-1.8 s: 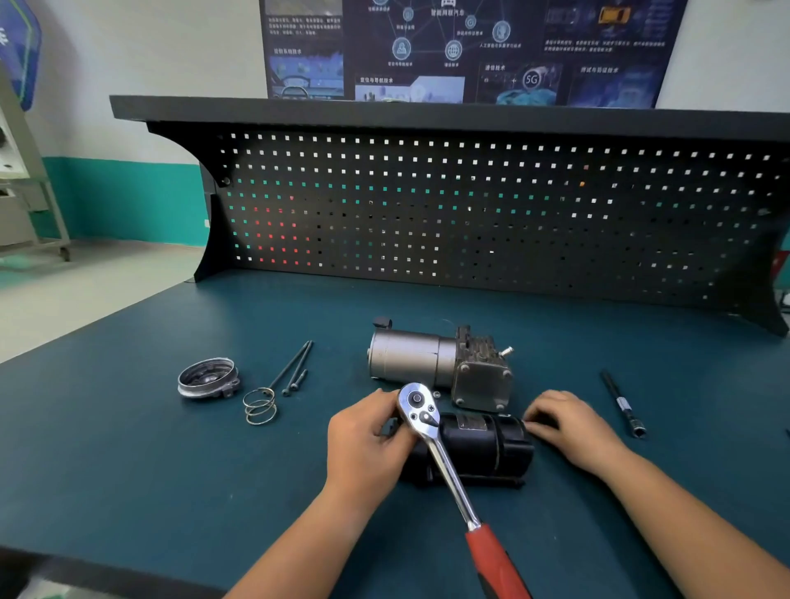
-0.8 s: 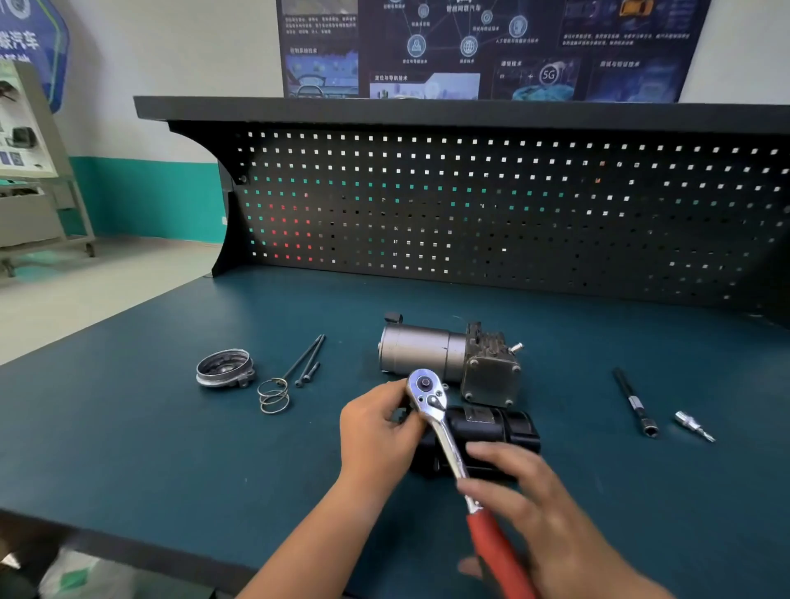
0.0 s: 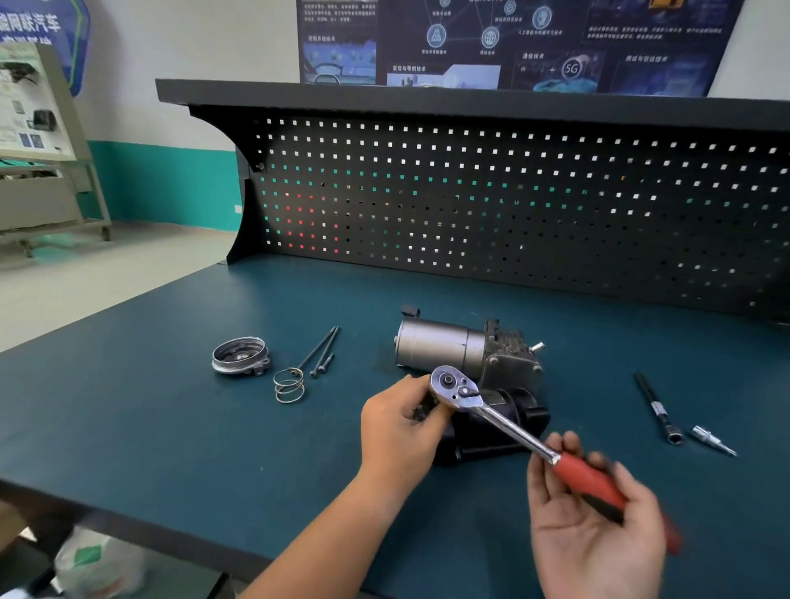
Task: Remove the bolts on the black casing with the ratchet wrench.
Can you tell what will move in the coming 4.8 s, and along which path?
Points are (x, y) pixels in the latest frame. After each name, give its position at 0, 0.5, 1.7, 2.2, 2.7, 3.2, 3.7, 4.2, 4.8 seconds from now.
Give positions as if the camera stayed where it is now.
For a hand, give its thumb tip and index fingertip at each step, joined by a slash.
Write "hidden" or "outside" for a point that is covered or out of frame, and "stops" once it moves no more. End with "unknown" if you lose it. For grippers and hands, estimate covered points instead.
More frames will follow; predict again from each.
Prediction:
ratchet wrench with red handle: (544, 452) (548, 438) (546, 415) (542, 465) (540, 458) (540, 469) (541, 467) (432, 482) (543, 461)
small silver bit socket: (712, 440) (712, 440) (712, 440) (712, 440) (774, 509) (702, 457) (619, 397) stops
left hand: (454, 391)/(461, 391) (464, 422)/(445, 360) (459, 408)/(450, 391) (455, 397)/(467, 388) (448, 398)/(461, 394) (454, 396)/(459, 377) (452, 396)/(459, 379) (455, 396)/(459, 389) (459, 411)/(459, 374)
right hand: (638, 491)/(599, 462) (621, 453)/(608, 445) (623, 403)/(619, 424) (623, 479)/(598, 480) (747, 528)/(733, 512) (596, 390)/(603, 390) (557, 504)/(546, 439) (391, 537)/(348, 531) (644, 487)/(622, 505)

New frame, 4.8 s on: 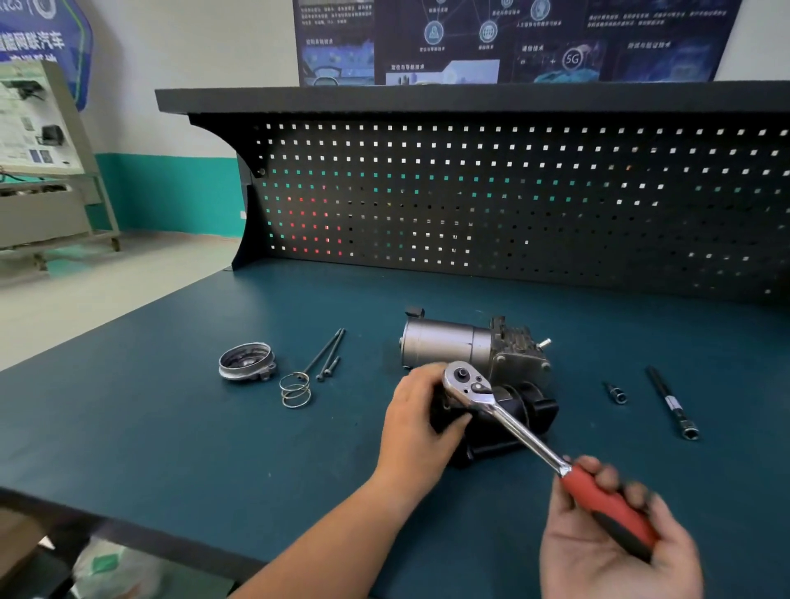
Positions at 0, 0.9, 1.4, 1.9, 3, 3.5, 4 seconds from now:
ratchet wrench with red handle: (553, 461) (548, 375) (545, 378) hidden (547, 360) (557, 413) (569, 475)
black cylindrical casing: (494, 420) (508, 425) (501, 405) hidden (514, 430) stops
left hand: (466, 411)/(465, 374) (481, 411)/(482, 386) (475, 395)/(483, 377) unknown
right hand: (658, 486)/(636, 505) (625, 314)/(587, 324) (631, 336)/(604, 353) unknown

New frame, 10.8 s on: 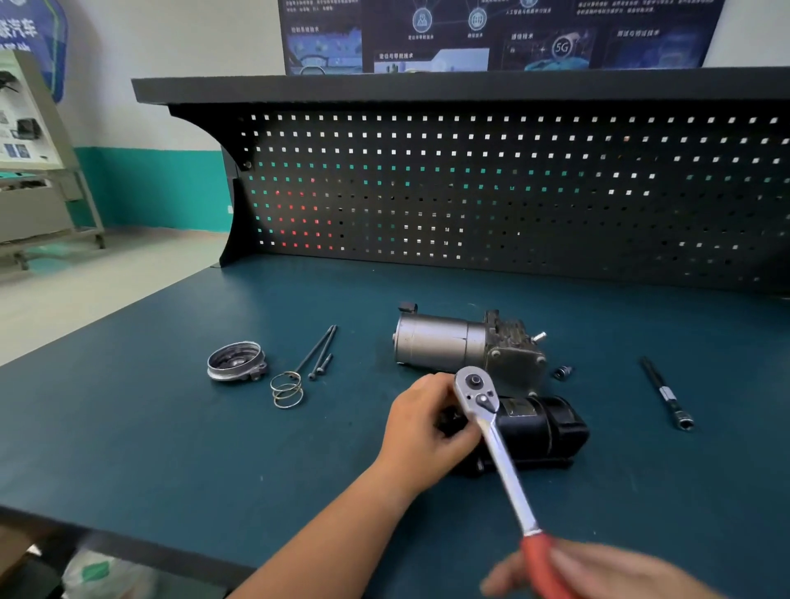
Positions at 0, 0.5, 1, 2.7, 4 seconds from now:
ratchet wrench with red handle: hidden (580, 411) (391, 470) (502, 500) (463, 466)

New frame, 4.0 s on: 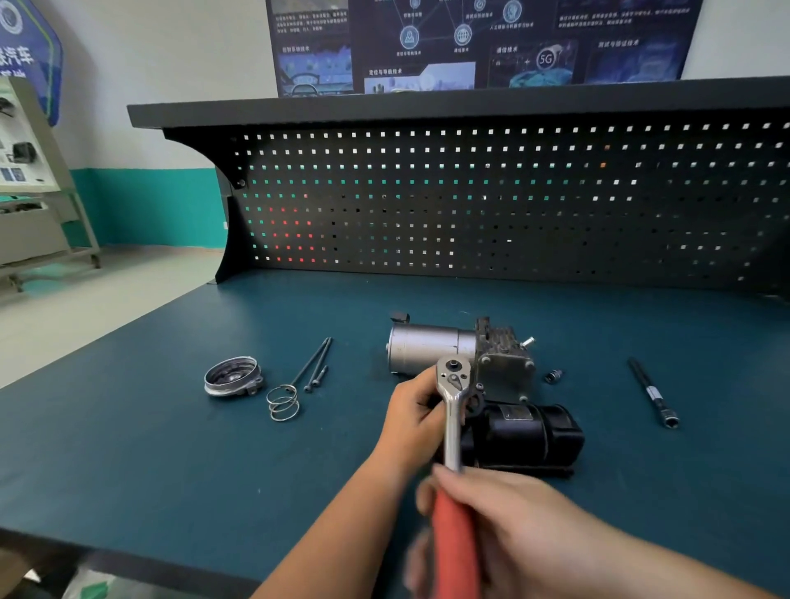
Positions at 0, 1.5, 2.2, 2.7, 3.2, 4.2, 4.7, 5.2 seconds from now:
ratchet wrench with red handle: (453, 469) (438, 473) (551, 420) hidden hidden (442, 478) (560, 388) (470, 501)
black cylindrical casing: (511, 438) (507, 443) (496, 443) hidden hidden (503, 439) (505, 443) (510, 445)
left hand: (456, 394)/(474, 399) (462, 394)/(467, 389) (473, 403)/(454, 376) unknown
right hand: (447, 500)/(422, 532) (385, 560)/(368, 505) (566, 471)/(575, 455) unknown

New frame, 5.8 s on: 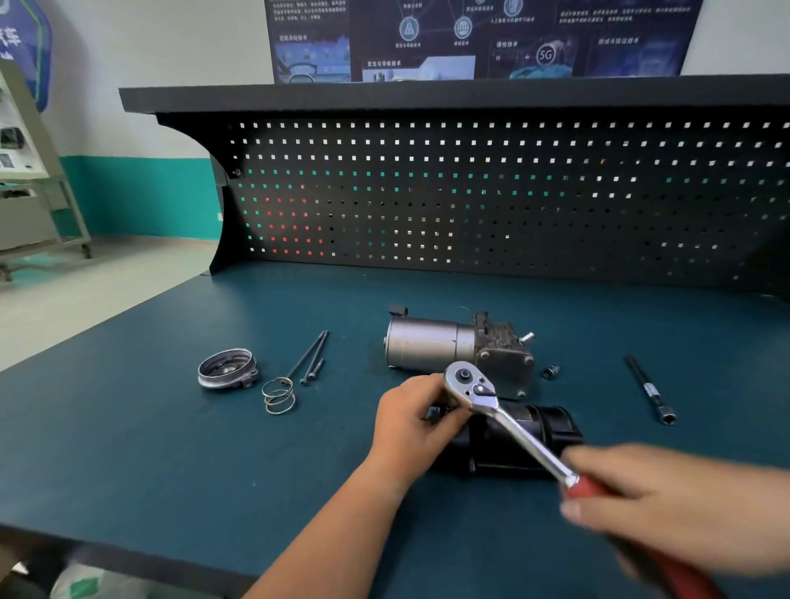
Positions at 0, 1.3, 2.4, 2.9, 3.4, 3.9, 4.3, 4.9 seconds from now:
ratchet wrench with red handle: (569, 478) (580, 473) (541, 491) (574, 470) (439, 507) (584, 455) (444, 502) (598, 448)
left hand: (465, 405)/(468, 393) (477, 402)/(472, 377) (481, 406)/(477, 366) (464, 399)/(469, 398) (463, 397)/(476, 358) (468, 398)/(465, 390) (476, 398)/(460, 397) (467, 396)/(479, 385)
right hand: (543, 494)/(576, 492) (558, 493)/(582, 506) (543, 545)/(525, 576) (555, 481)/(580, 527) (426, 560)/outside (587, 468)/(577, 499) (428, 582)/outside (588, 426)/(586, 472)

